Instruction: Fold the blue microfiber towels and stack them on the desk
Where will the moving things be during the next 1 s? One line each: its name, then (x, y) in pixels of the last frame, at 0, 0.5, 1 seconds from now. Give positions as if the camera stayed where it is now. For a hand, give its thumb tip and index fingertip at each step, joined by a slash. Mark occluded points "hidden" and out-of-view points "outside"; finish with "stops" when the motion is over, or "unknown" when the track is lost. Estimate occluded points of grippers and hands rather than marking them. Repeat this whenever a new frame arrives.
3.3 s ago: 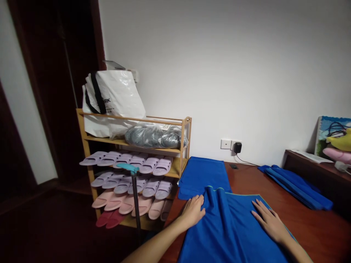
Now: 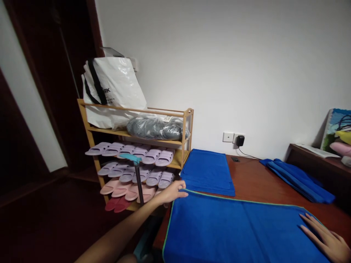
blue towel with green trim: (241, 232) (238, 226) (231, 212)
left hand: (188, 195)/(184, 191) (181, 193)/(179, 194) (184, 172)/(183, 175)

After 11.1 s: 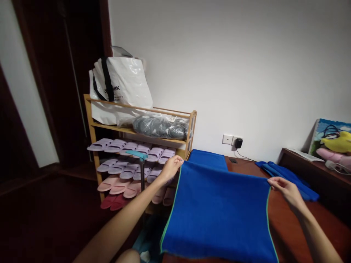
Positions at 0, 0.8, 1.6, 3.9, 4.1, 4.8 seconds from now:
blue towel with green trim: (220, 212) (211, 202) (217, 228) (240, 171) (236, 191) (218, 213)
stack of folded blue towels: (208, 160) (208, 160) (211, 170) (216, 169) stops
left hand: (185, 161)/(182, 163) (201, 173)/(203, 166) (208, 196)/(206, 183) (175, 120)/(173, 122) (182, 130)/(181, 132) (191, 167)/(191, 168)

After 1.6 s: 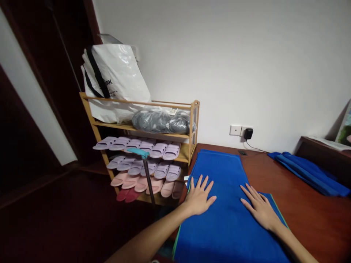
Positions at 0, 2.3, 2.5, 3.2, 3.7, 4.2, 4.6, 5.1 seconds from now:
blue towel with green trim: (228, 230) (259, 179) (253, 203) (227, 211) (226, 211) (225, 212) (229, 212) (232, 208)
left hand: (215, 195)/(213, 180) (156, 110)/(155, 113) (174, 124)/(173, 127) (196, 162)/(196, 163) (198, 162)/(199, 161) (212, 175)/(210, 166) (211, 188)/(209, 174) (213, 234)/(217, 208)

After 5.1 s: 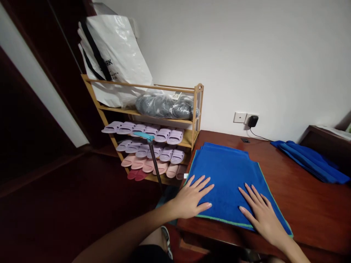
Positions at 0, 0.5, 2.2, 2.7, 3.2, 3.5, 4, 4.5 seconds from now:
blue towel with green trim: (230, 186) (227, 174) hidden (223, 152) stops
stained blue towel: hidden hidden (306, 163) (296, 189) (287, 203) (259, 207) (237, 199) (240, 205)
left hand: (212, 205)/(216, 185) (212, 192)/(217, 177) unknown
right hand: (242, 207)/(240, 187) (234, 193)/(233, 177) (293, 170)/(299, 176) (293, 203)/(297, 195) (287, 226)/(279, 209) (257, 213)/(252, 201) (238, 203)/(236, 204) (241, 207)/(237, 210)

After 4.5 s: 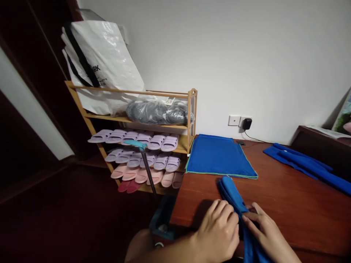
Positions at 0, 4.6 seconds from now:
stained blue towel: (242, 216) (246, 204)
left hand: (238, 229)/(238, 226) (188, 157)/(185, 163)
right hand: (243, 217)/(239, 220) (323, 176)/(322, 176)

